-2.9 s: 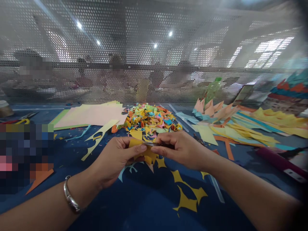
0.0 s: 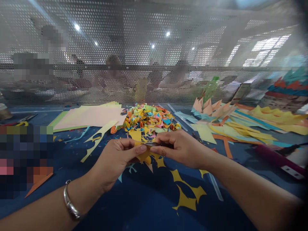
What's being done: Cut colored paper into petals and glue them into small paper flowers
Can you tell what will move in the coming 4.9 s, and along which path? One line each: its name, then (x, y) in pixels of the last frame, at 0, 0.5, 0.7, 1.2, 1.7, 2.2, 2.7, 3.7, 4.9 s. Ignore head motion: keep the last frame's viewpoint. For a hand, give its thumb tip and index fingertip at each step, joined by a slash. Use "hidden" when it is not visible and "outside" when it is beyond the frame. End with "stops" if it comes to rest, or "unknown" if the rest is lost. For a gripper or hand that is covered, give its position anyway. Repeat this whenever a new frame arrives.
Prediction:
small dark thread snips: (152, 144) (152, 146) (152, 146) (152, 147) (153, 148) (153, 147) (153, 147) (154, 149) (160, 141)
yellow paper piece: (145, 154) (148, 156) (149, 157) (151, 159) (153, 161) (155, 161) (156, 161) (158, 164) hidden
left hand: (150, 147)/(146, 152) (150, 148)/(147, 153) (151, 149)/(149, 154) (151, 150)/(148, 156) (152, 153)/(150, 158) (151, 152)/(149, 156) (151, 153)/(150, 155) (153, 155)/(150, 160) (135, 149)/(135, 149)

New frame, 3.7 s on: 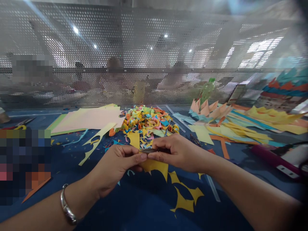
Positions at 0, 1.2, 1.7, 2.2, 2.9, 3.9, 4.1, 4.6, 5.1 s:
small dark thread snips: (151, 151) (158, 143) (157, 149) hidden hidden hidden hidden hidden hidden
small yellow paper petal cutout: hidden hidden hidden (143, 149) (145, 154) (146, 156) stops
left hand: (150, 157)/(147, 163) (134, 151)/(133, 152) (144, 154)/(141, 158) (145, 147)/(141, 152) (151, 153)/(145, 158) (150, 159)/(148, 163) (151, 159)/(148, 163) (150, 156)/(149, 163) (151, 162)/(148, 164)
right hand: (149, 156)/(163, 159) (153, 146)/(167, 149) (155, 151)/(165, 152) (157, 151)/(163, 148) (148, 154)/(152, 159) (147, 155)/(149, 156) (148, 155)/(150, 156) stops

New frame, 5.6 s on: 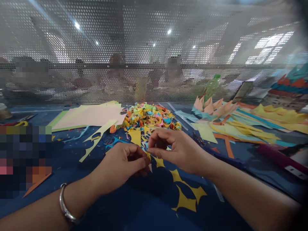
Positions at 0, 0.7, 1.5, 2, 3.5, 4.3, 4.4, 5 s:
left hand: (153, 159)/(151, 166) (151, 152)/(147, 160) (151, 152)/(149, 160) (150, 151)/(147, 159) (152, 155)/(150, 165) (150, 167)/(151, 167) (149, 167)/(150, 167) (146, 162)/(145, 167)
right hand: (150, 151)/(153, 151) (149, 146)/(150, 147) (148, 150)/(149, 153) (149, 147)/(149, 150) (148, 152)/(147, 148) (150, 154)/(153, 156) stops

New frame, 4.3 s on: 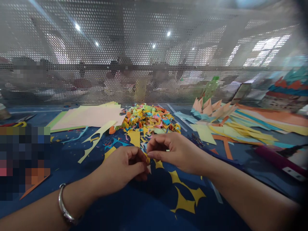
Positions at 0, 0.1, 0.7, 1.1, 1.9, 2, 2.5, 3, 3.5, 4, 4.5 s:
left hand: (149, 168)/(149, 168) (148, 168)/(149, 168) (145, 163)/(144, 169) (148, 163)/(146, 169) (151, 157)/(144, 162) (151, 157)/(144, 162) (151, 158)/(143, 164) (152, 159)/(145, 161) (151, 160)/(145, 167) (149, 156)/(142, 151) (147, 152)/(139, 147)
right hand: (149, 155)/(152, 157) (149, 155)/(152, 158) (149, 156)/(151, 158) (149, 149)/(150, 151) (147, 149)/(149, 151) (148, 149)/(149, 151) (148, 152)/(150, 153) (149, 151)/(152, 155) (148, 151)/(151, 155) (149, 152)/(153, 157) (149, 145)/(152, 150)

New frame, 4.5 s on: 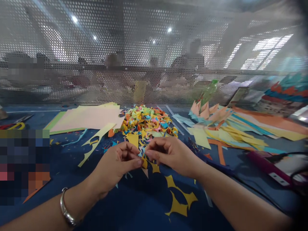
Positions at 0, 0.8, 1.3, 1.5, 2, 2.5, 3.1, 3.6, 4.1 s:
small dark thread snips: hidden (158, 155) (158, 155) (158, 155) (158, 155) (158, 155) (158, 155) (152, 151) (149, 154)
small yellow paper petal cutout: (144, 160) (135, 149) (135, 148) (136, 148) (136, 150) (136, 150) (136, 148) (137, 150) (137, 153)
left hand: (145, 160)/(138, 154) (137, 149)/(134, 148) (137, 149)/(136, 148) (138, 151)/(136, 150) (140, 152)/(137, 151) (139, 151)/(137, 151) (138, 150)/(136, 151) (139, 149)/(137, 150) (140, 151)/(139, 152)
right hand: (147, 153)/(150, 158) (173, 132)/(174, 135) (163, 141)/(168, 146) (164, 142)/(168, 146) (166, 141)/(165, 143) (168, 143)/(165, 146) (168, 136)/(167, 137) (159, 146)/(154, 149) (154, 150)/(151, 155)

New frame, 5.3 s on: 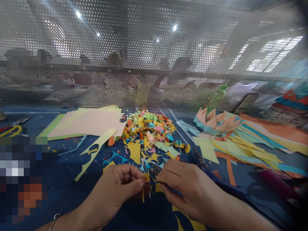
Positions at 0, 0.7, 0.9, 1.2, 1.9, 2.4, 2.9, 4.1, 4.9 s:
small yellow paper petal cutout: (146, 178) (148, 180) (148, 181) (147, 179) (148, 179) (148, 180) (146, 178) (138, 168) (140, 171)
left hand: (149, 181)/(145, 183) (152, 186)/(146, 179) (152, 186)/(146, 179) (150, 178)/(146, 178) (152, 185)/(146, 172) (149, 183)/(142, 162) (147, 178)/(142, 166) (142, 167)/(137, 159) (144, 174)/(137, 159)
right hand: (164, 184)/(161, 192) (163, 182)/(166, 194) (163, 183)/(167, 195) (164, 182)/(166, 195) (162, 184)/(161, 192) (160, 183)/(161, 192) (161, 181)/(162, 190) (168, 177)/(167, 183) (165, 177)/(163, 182)

